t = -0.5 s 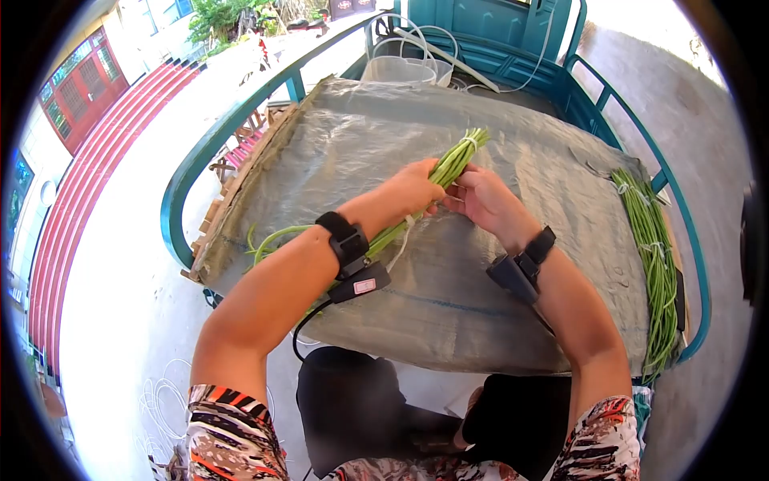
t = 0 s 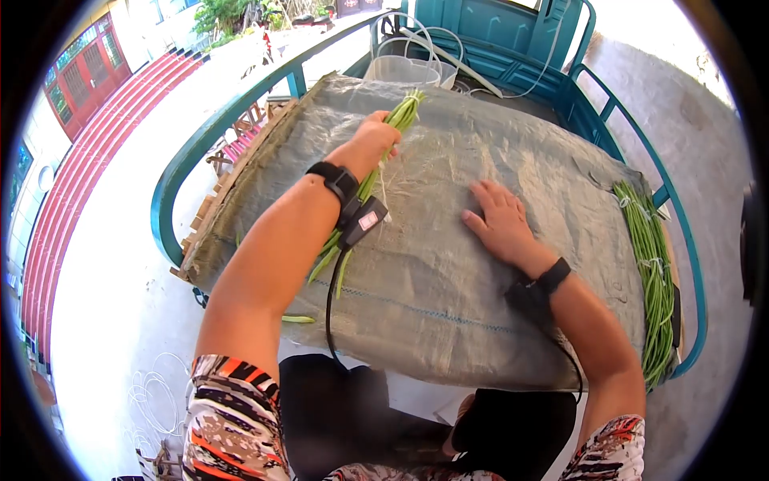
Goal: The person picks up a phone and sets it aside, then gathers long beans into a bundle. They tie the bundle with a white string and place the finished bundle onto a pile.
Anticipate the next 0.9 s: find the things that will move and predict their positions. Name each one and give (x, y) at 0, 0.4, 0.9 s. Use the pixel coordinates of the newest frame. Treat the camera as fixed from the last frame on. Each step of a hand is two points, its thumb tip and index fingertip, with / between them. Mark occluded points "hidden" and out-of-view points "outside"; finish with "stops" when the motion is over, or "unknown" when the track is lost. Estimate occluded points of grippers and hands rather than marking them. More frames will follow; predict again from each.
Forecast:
tied bundle of green long beans: (370, 180) (368, 155) (359, 167)
left hand: (399, 137)/(398, 118) (383, 116)/(378, 104) (383, 155)/(354, 127)

